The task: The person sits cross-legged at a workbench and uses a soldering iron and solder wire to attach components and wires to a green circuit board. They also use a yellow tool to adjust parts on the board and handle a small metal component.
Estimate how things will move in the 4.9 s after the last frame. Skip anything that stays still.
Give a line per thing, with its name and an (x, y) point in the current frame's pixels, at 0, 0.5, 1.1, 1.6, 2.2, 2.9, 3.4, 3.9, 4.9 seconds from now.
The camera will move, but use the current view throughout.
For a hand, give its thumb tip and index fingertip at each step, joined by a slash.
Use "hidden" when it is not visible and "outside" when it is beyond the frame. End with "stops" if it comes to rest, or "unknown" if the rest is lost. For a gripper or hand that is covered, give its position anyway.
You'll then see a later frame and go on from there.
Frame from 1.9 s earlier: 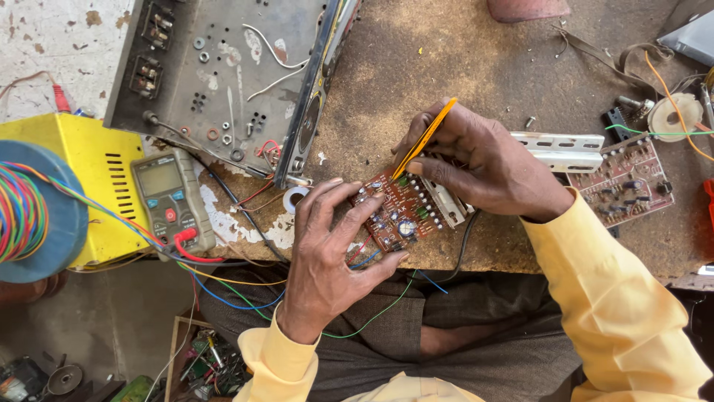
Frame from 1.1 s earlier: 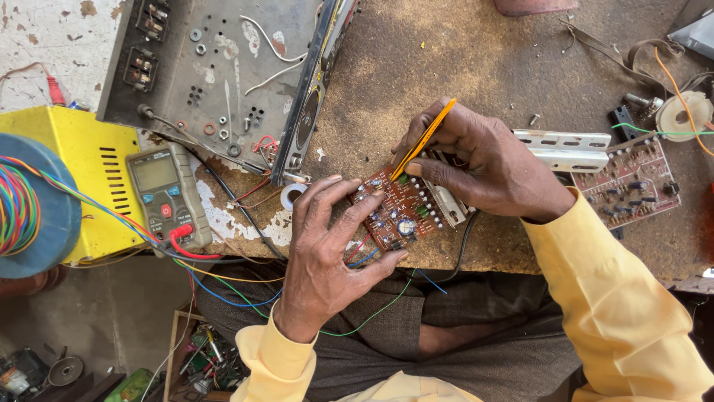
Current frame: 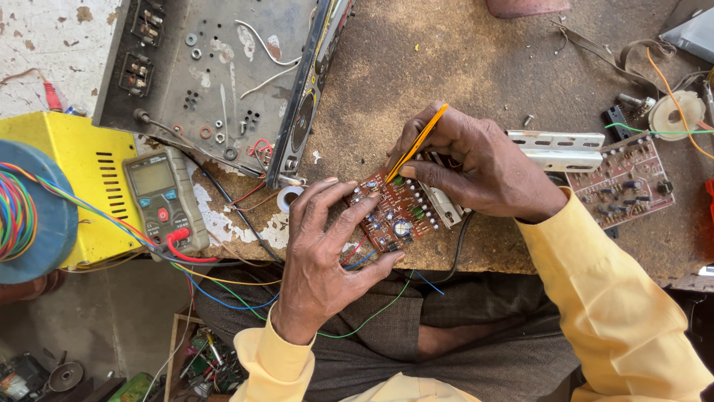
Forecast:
green and brown circuit board with heatsink: (402, 211) (403, 209) (399, 208) (400, 208) (410, 205) (394, 201) (388, 204) stops
yellow tweezers: (417, 143) (419, 144) (420, 147) (419, 148) (483, 114) (462, 163) (454, 171) stops
left hand: (393, 257)/(373, 197) (393, 256)/(375, 196) (392, 255)/(374, 197) (393, 254)/(375, 194) (395, 260)/(364, 198) (372, 223)/(361, 186) (366, 216)/(357, 193) (368, 214)/(358, 193) (368, 223)/(355, 192)
right hand: (409, 171)/(406, 147) (410, 170)/(410, 149) (407, 174)/(409, 148) (410, 177)/(409, 150) (457, 144)/(451, 127) (421, 214)/(426, 146) (417, 221)/(421, 152) stops

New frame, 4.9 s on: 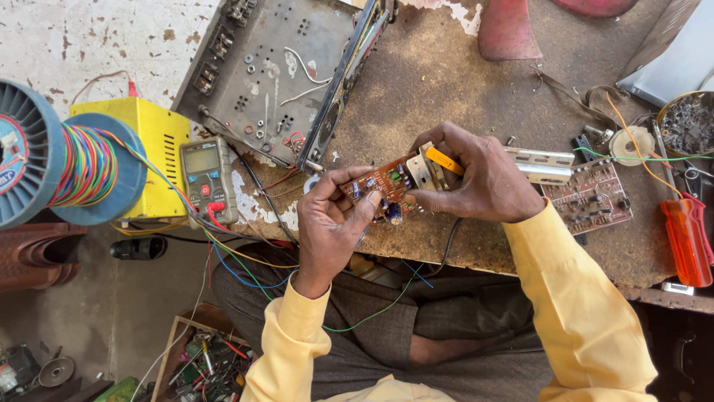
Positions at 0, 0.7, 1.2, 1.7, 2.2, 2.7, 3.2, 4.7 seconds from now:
green and brown circuit board with heatsink: (393, 185) (410, 199) (403, 249) (400, 258) (399, 264) (402, 262) (386, 263) (387, 258)
yellow tweezers: (444, 161) (470, 186) (446, 287) (420, 319) (476, 273) (497, 206) stops
left hand: (374, 196)/(366, 172) (390, 206)/(378, 182) (366, 281)/(361, 271) (370, 279)/(353, 278) (374, 282)/(353, 275) (379, 276)/(363, 263) (377, 276)/(363, 249) (377, 271)/(367, 240)
right hand: (413, 198)/(419, 146) (429, 219)/(452, 177) (426, 275)/(437, 256) (426, 290)/(406, 289) (450, 273)/(469, 236) (417, 273)/(409, 248) (381, 279)/(367, 253) (383, 274)/(376, 252)

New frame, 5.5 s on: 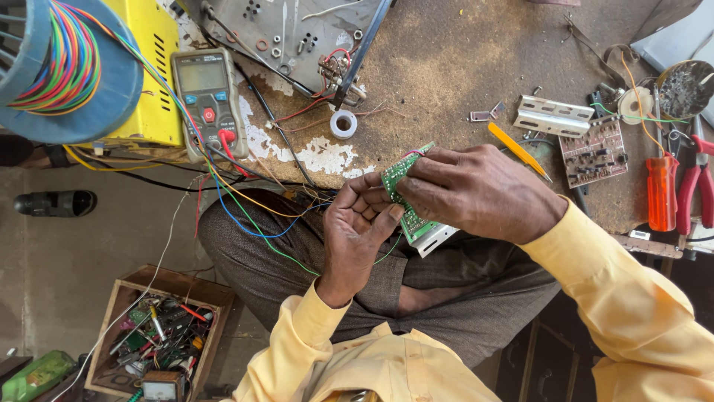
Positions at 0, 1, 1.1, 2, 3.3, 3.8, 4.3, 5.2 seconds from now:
green and brown circuit board with heatsink: (416, 198) (419, 195) (418, 195) (440, 172) (456, 161) stops
small white solder wire spool: (343, 124) (343, 124) (343, 124) (343, 124) (334, 152) (421, 207) hidden hidden
red-handled soldering iron: hidden hidden hidden hidden hidden hidden (628, 264) (586, 204)
left hand: (398, 208)/(386, 178) (397, 206)/(388, 176) (397, 206)/(388, 175) (422, 216)/(399, 184) (353, 162)/(333, 142) (446, 225)/(430, 197) (442, 268)/(421, 242) (433, 266)/(415, 246)
right hand: (419, 210)/(406, 182) (422, 207)/(411, 185) (422, 208)/(412, 187) (482, 213)/(475, 193) (649, 260)/(651, 251) (672, 270)/(661, 267) (684, 280)/(659, 269) (624, 189)/(586, 200)

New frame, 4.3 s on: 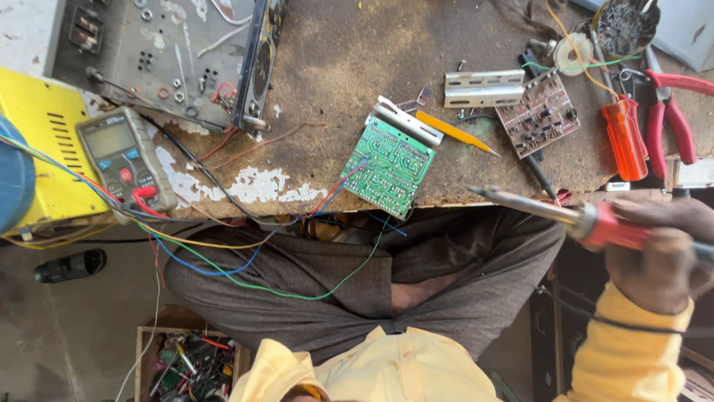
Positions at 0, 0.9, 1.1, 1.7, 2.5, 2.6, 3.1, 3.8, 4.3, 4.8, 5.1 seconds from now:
small white solder wire spool: hidden hidden (331, 242) (350, 217) stops
red-handled soldering iron: (597, 224) (531, 175) (532, 175) (528, 172) (527, 172) (527, 172) (528, 171) (532, 173) (528, 176) stops
left hand: (387, 278)/(361, 257) (376, 279)/(351, 264) (355, 237)/(341, 227) (367, 210)/(359, 195) (366, 209)/(355, 198) (366, 208)/(354, 199) (367, 206)/(355, 198) (369, 205)/(355, 202) stops
right hand: (653, 233)/(631, 222) (561, 153)/(535, 170) (554, 148)/(529, 167) (551, 147)/(526, 166) (550, 146)/(525, 165) (549, 147)/(525, 166) (550, 146)/(527, 166) (555, 148)/(529, 166) (547, 150)/(524, 163) (537, 157)/(525, 165) (536, 159)/(528, 165)

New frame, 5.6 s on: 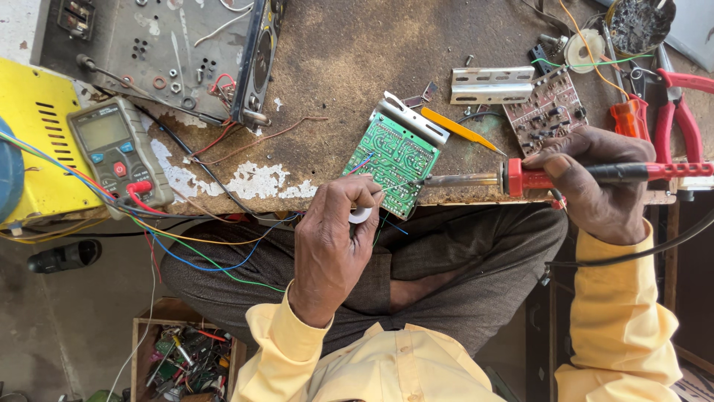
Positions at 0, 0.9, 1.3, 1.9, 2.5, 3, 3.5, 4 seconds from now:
red-handled soldering iron: (542, 178) (542, 178) (546, 183) (542, 184) (540, 182) (536, 181) (535, 185) (534, 194)
right hand: (549, 161)/(543, 168) (550, 162)/(542, 169) (560, 165)/(549, 171) (551, 166)/(540, 173) (550, 163)/(537, 169) (544, 164)/(534, 170) (541, 168)/(532, 171) (537, 183)/(537, 175)

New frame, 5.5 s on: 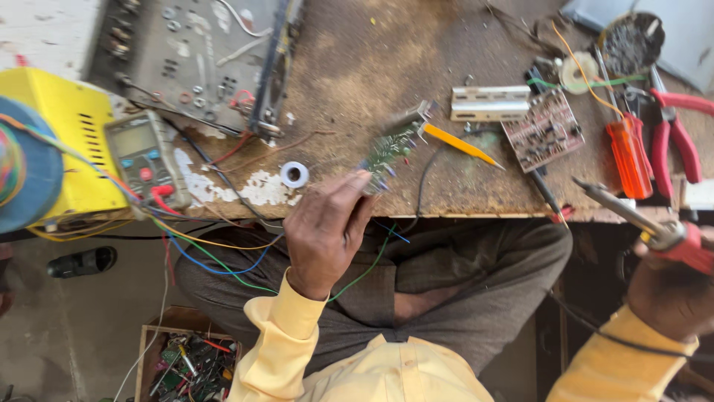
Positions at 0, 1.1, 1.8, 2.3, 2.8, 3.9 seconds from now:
green and brown circuit board with heatsink: (393, 147) (384, 156) (381, 157) (379, 155) (393, 147) (393, 147)
red-handled soldering iron: (672, 239) (663, 244) (658, 242) (677, 224) (659, 136) (579, 180)
brown circuit board with black components: (542, 130) (542, 130) (542, 130) (542, 130) (542, 130) (471, 188)
left hand: (372, 198)/(361, 176) (356, 172)/(336, 134) (354, 170)/(331, 132) (353, 170)/(322, 130) (369, 179)/(351, 146) (451, 229)/(453, 205)
right hand: outside/(684, 259) (701, 283)/(651, 266) (696, 276)/(646, 261) (699, 279)/(684, 240) (537, 178)/(648, 131) (476, 223)/(560, 183)

